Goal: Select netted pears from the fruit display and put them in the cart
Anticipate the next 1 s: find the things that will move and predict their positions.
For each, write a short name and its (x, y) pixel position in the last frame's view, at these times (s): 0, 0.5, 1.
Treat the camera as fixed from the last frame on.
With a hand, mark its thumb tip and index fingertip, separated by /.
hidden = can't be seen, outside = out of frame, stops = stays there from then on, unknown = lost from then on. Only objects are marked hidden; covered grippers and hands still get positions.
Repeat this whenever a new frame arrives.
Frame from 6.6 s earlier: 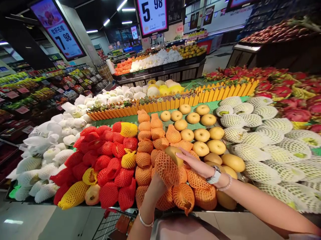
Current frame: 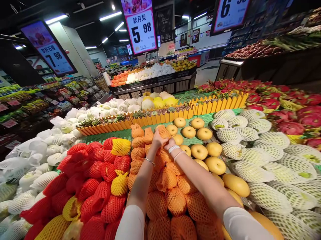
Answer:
pear in orange foam net: (162, 133) (163, 136) (165, 141)

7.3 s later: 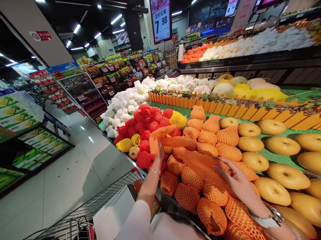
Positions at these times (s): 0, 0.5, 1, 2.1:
bunch of orange foam nets: (172, 149) (168, 140) (169, 143) (172, 140)
single orange foam net: (205, 167) (208, 175) (219, 179) (218, 185)
right hand: (216, 166)/(212, 160) (221, 176)/(218, 169) (234, 185)/(233, 176) (253, 199)/(253, 190)

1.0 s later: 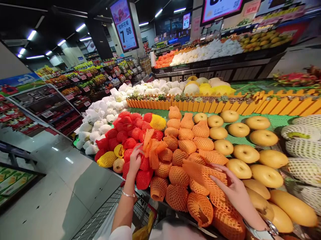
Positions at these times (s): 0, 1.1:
left hand: (140, 156)/(144, 156) (190, 180)/(182, 175)
right hand: (211, 175)/(211, 167) (228, 183)/(226, 175)

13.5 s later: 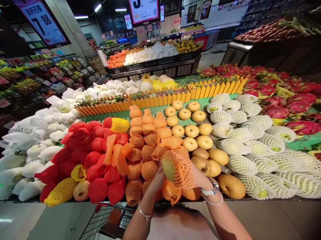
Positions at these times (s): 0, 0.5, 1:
yellow-brown pear: (171, 168) (169, 167) (177, 164)
left hand: (169, 168)/(170, 165) (172, 169)/(185, 181) unknown
right hand: (173, 179)/(165, 162) (169, 175)/(164, 167) (176, 173)/(172, 159)

